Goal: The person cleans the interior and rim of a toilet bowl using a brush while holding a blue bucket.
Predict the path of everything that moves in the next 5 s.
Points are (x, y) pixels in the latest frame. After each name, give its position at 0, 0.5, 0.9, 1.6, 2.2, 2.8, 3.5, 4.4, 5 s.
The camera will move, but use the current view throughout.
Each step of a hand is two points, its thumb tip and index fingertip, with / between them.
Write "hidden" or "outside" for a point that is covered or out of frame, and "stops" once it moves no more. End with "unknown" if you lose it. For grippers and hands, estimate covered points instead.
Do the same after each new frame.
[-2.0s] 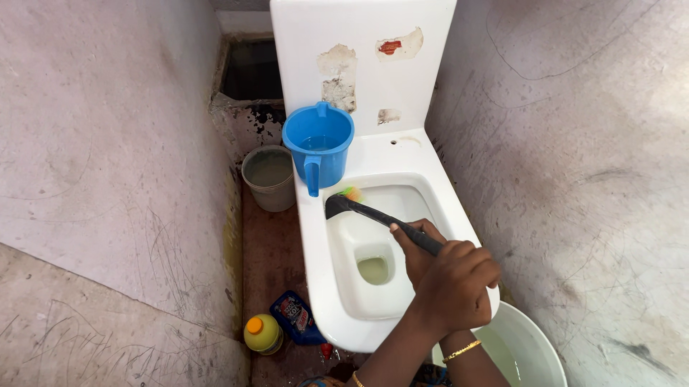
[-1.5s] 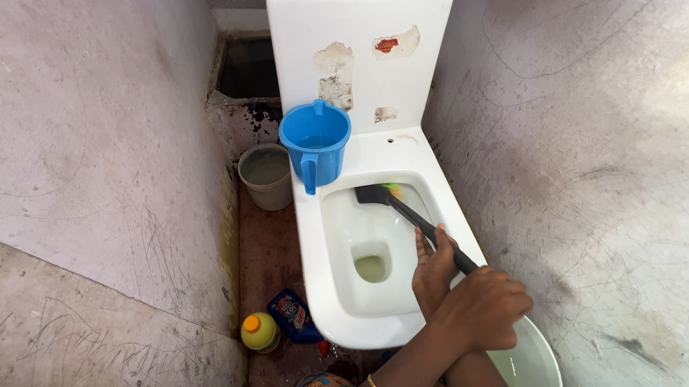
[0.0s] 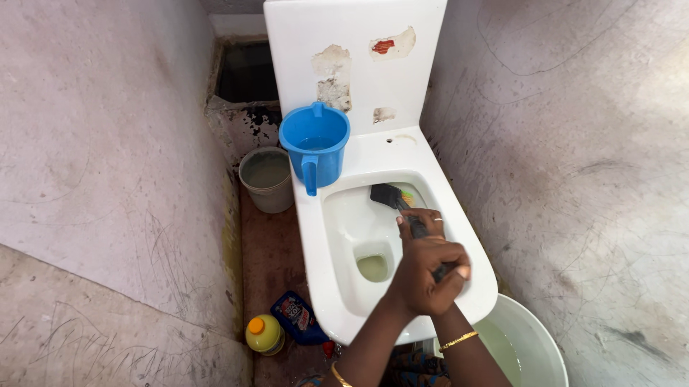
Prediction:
black toilet brush with multicolored bristles: (416, 225) (396, 219) (384, 227) (359, 254) (371, 259) (393, 255) (401, 240) (381, 236) (379, 225)
left hand: (457, 276)/(460, 278) (383, 229)/(395, 252) (377, 254)/(388, 256) (308, 207)/(324, 227) (320, 209)/(345, 222) (373, 209)/(386, 241) (394, 208)/(406, 240) (391, 208)/(385, 186) (379, 222)/(363, 206)
right hand: (401, 222)/(406, 218) (392, 230)/(391, 226) (386, 233)/(373, 214) (371, 265)/(365, 259) (380, 274)/(382, 261) (383, 273)/(403, 264) (384, 266)/(390, 264) (385, 233)/(382, 217) (381, 219)/(383, 216)

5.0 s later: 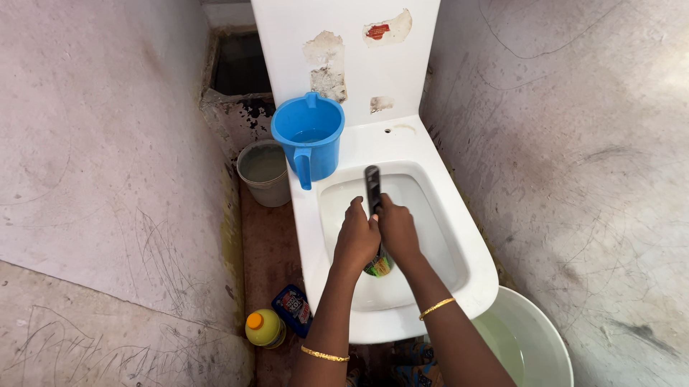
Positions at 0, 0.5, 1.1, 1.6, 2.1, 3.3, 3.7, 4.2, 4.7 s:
black toilet brush with multicolored bristles: (376, 217) (384, 229) (401, 194) (404, 212) (410, 211) (383, 219) (381, 228) (368, 223) (369, 233)
left hand: (374, 215)/(359, 198) (370, 212)/(361, 202) (351, 188)/(354, 189) (368, 181)/(374, 180) (370, 190)/(380, 180) (407, 205)/(404, 201) (387, 191)/(403, 193) (384, 224)/(407, 200) (379, 192)/(372, 196)
right hand: (377, 211)/(380, 208) (392, 219)/(394, 217) (412, 177)/(416, 182) (410, 197)/(419, 182) (409, 207)/(419, 194) (383, 211)/(382, 219) (387, 230)/(384, 229) (382, 221)/(380, 216) (381, 218)/(378, 217)

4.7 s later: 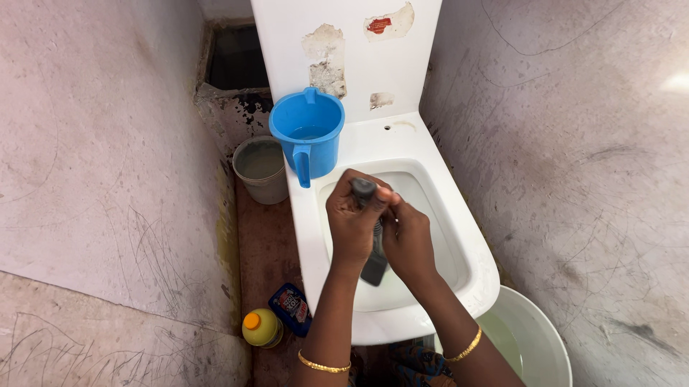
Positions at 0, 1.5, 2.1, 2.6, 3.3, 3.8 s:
black toilet brush with multicolored bristles: (375, 232) (394, 219) (378, 225) (393, 220) (384, 230) (390, 218)
left hand: (387, 191)/(379, 195) (427, 215)/(415, 204) (391, 197)/(383, 198) (382, 218)/(368, 199) (376, 214)/(366, 201) (379, 207)/(365, 194)
right hand: (387, 217)/(383, 216) (381, 222)/(386, 217) (372, 223)/(378, 221) (385, 210)/(399, 201) (379, 219)/(389, 223) (383, 212)/(393, 220)

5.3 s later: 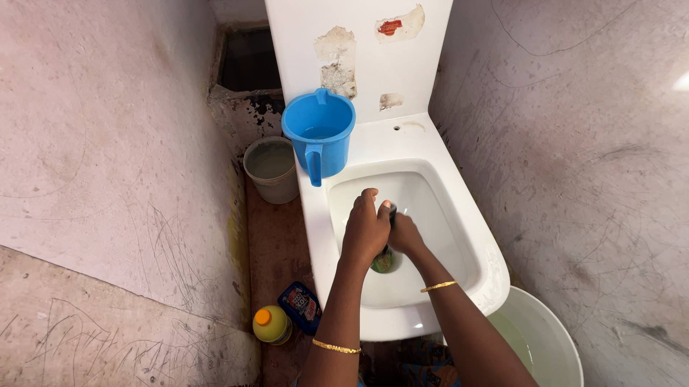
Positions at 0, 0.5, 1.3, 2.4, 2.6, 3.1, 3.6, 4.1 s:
black toilet brush with multicolored bristles: (389, 232) (388, 231) (393, 230) (416, 209) (418, 209) (427, 217) (383, 250) (380, 227)
left hand: (387, 204)/(374, 193) (385, 198)/(375, 193) (386, 197)/(375, 192) (383, 195)/(374, 191) (381, 195)/(372, 190) (391, 194)/(378, 187) (404, 192)/(410, 185) (398, 208)/(395, 199)
right hand: (382, 226)/(388, 229) (380, 221)/(388, 228) (382, 220)/(392, 235) (411, 194)/(416, 197) (413, 198)/(417, 201) (421, 213)/(424, 213) (365, 241)/(370, 224) (378, 226)/(375, 218)

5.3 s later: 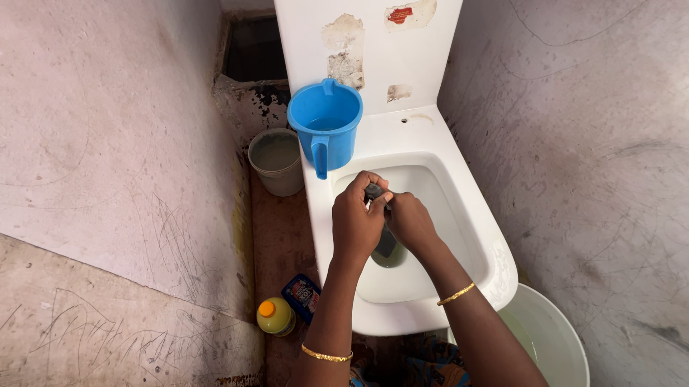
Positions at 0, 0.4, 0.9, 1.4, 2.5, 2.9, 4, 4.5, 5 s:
black toilet brush with multicolored bristles: (383, 218) (393, 200) (399, 210) (416, 216) (414, 220) (411, 225) (415, 224) (421, 206) (417, 196)
left hand: (391, 197)/(384, 192) (395, 183)/(380, 153) (397, 180)/(421, 167) (445, 220)/(430, 184) (437, 212)/(436, 193) (438, 217)/(438, 204) (436, 223)/(445, 201) (445, 195)/(451, 168) (452, 199)/(453, 177)
right hand: (386, 212)/(389, 216) (390, 205)/(397, 190) (393, 215)/(401, 216) (412, 211)/(419, 215) (403, 222)/(412, 225) (407, 226)/(413, 231) (408, 228)/(413, 226) (418, 210)/(429, 224) (413, 204)/(414, 209)

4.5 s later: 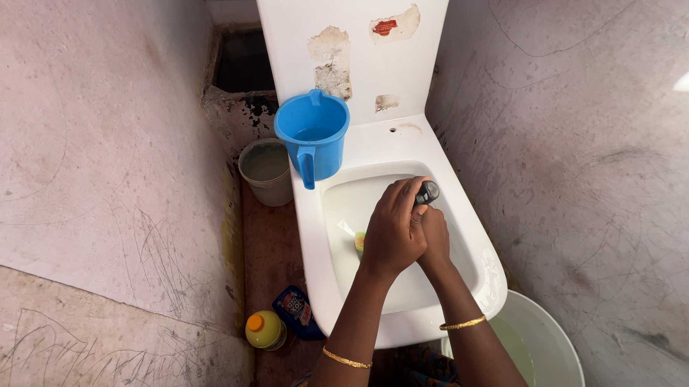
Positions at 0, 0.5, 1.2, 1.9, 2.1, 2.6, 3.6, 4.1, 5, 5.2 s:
black toilet brush with multicolored bristles: (401, 214) (394, 204) (387, 227) (382, 237) (372, 233) (378, 221) (377, 229) (384, 229) (401, 216) (422, 216)
left hand: (421, 204)/(426, 177) (425, 208)/(424, 185) (398, 191)/(399, 196) (360, 192)/(370, 213) (403, 200)/(375, 225) (414, 191)/(402, 222) (406, 201)/(386, 209) (392, 195)/(386, 205) (408, 196)/(383, 176) (396, 189)/(379, 176)
right hand: (400, 218)/(411, 232) (392, 213)/(394, 217) (379, 216)/(383, 221) (381, 247)/(382, 246) (371, 256)/(367, 238) (380, 225)/(388, 233) (370, 227)/(375, 223) (373, 226)/(375, 231) (390, 204)/(400, 219) (417, 185)/(421, 204)

